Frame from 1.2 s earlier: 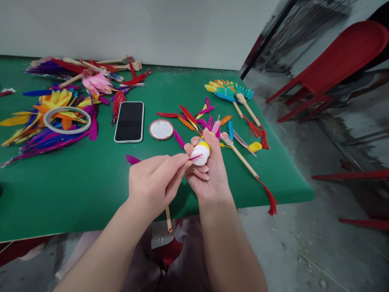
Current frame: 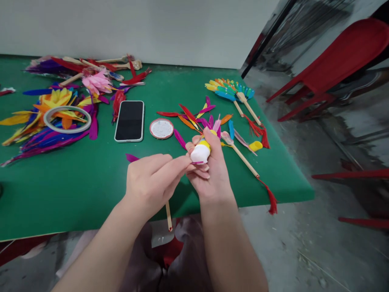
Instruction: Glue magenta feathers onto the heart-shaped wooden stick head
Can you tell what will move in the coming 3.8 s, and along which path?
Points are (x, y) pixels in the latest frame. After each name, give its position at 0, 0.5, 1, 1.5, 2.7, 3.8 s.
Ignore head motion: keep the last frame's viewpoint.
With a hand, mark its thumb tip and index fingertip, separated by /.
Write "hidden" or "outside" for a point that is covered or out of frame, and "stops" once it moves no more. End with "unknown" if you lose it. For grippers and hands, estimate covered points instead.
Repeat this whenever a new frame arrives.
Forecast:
magenta feather: (196, 163) (189, 157) (195, 163) (186, 154) (186, 155) (185, 152)
left hand: (190, 163)/(188, 162) (187, 159)/(186, 160) (190, 165)/(188, 164) (182, 158)/(184, 154) (181, 159)/(185, 153) (177, 156)/(186, 150)

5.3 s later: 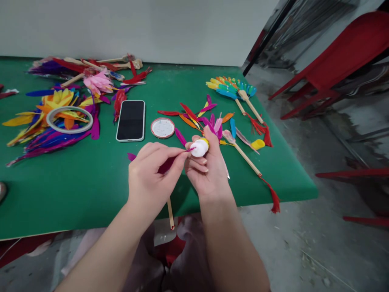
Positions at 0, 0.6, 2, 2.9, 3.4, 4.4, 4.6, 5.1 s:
magenta feather: (185, 152) (186, 151) (190, 149) stops
left hand: (184, 153)/(185, 156) (184, 152)/(186, 148) (187, 151)/(188, 157) (187, 152)/(189, 152) (189, 154)/(192, 159) (189, 154)/(192, 159) (189, 154)/(193, 159) (188, 154)/(189, 157)

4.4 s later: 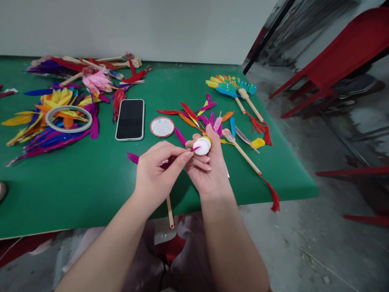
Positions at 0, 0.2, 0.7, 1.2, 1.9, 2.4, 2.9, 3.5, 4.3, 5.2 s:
left hand: (188, 153)/(191, 158) (189, 153)/(192, 158) (187, 153)/(188, 156) (188, 149)/(189, 152) (187, 151)/(188, 149) (184, 154)/(189, 147) (180, 150)/(188, 146) (186, 150)/(190, 152) (188, 151)/(189, 156) (189, 152)/(191, 158)

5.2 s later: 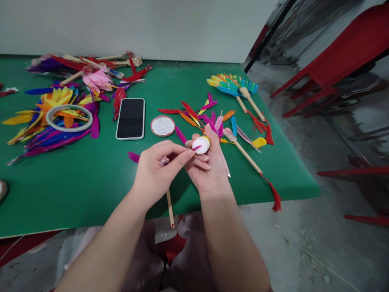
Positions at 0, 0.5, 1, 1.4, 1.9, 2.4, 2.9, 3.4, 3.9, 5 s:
yellow and white glue stick: (202, 144) (201, 144) (200, 144) (199, 145) (200, 144) (211, 132) (223, 140) (223, 141) (214, 144) (201, 147)
magenta feather: (193, 149) (194, 150) (193, 151) (193, 149) (194, 153) (174, 137) (186, 145) (188, 154) (193, 153) (191, 151)
left hand: (190, 152)/(193, 157) (191, 153)/(193, 159) (190, 152)/(192, 159) (189, 151)/(191, 157) (189, 153)/(190, 160) (171, 139)/(175, 145) (180, 151)/(183, 152) (188, 158)/(190, 157) (188, 159)/(191, 164) (185, 154)/(188, 159)
right hand: (207, 125)/(203, 137) (206, 125)/(202, 137) (205, 125)/(201, 137) (204, 125)/(201, 138) (202, 126)/(199, 139) (206, 133)/(213, 123) (227, 118)/(216, 134) (233, 114)/(216, 137) (225, 115)/(208, 139) (204, 123)/(197, 143)

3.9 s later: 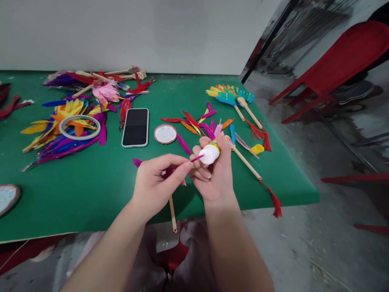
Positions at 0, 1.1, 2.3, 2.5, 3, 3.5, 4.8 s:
yellow and white glue stick: (212, 152) (201, 154) (206, 154) stops
right hand: (221, 126)/(207, 147) (203, 133)/(197, 151) (211, 129)/(201, 152) (208, 130)/(200, 151) (206, 130)/(198, 152) (206, 129)/(199, 152) (203, 132)/(201, 152)

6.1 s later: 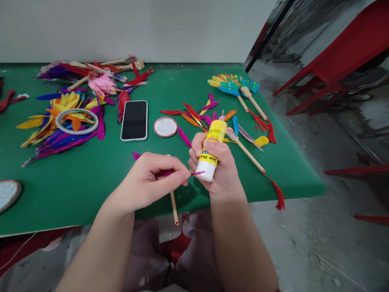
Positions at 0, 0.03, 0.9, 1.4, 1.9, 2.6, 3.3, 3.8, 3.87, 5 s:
magenta feather: (193, 174) (193, 174) (190, 175) (189, 181) (191, 174) (193, 175) (195, 171) (186, 157) (186, 156) (195, 157)
left hand: (188, 172)/(186, 186) (188, 173)/(185, 186) (186, 173)/(182, 187) (185, 178)/(181, 190) (188, 172)/(187, 186) (187, 174)/(185, 184) (189, 172)/(187, 179) (185, 163)/(190, 161) (186, 161)/(190, 160) (191, 161)/(192, 168)
right hand: (206, 139)/(201, 152) (205, 139)/(201, 153) (198, 141)/(197, 152) (199, 141)/(198, 150) (200, 140)/(198, 153) (198, 139)/(196, 150) (201, 133)/(200, 150) (209, 121)/(203, 144) (208, 121)/(202, 143) (205, 123)/(201, 145)

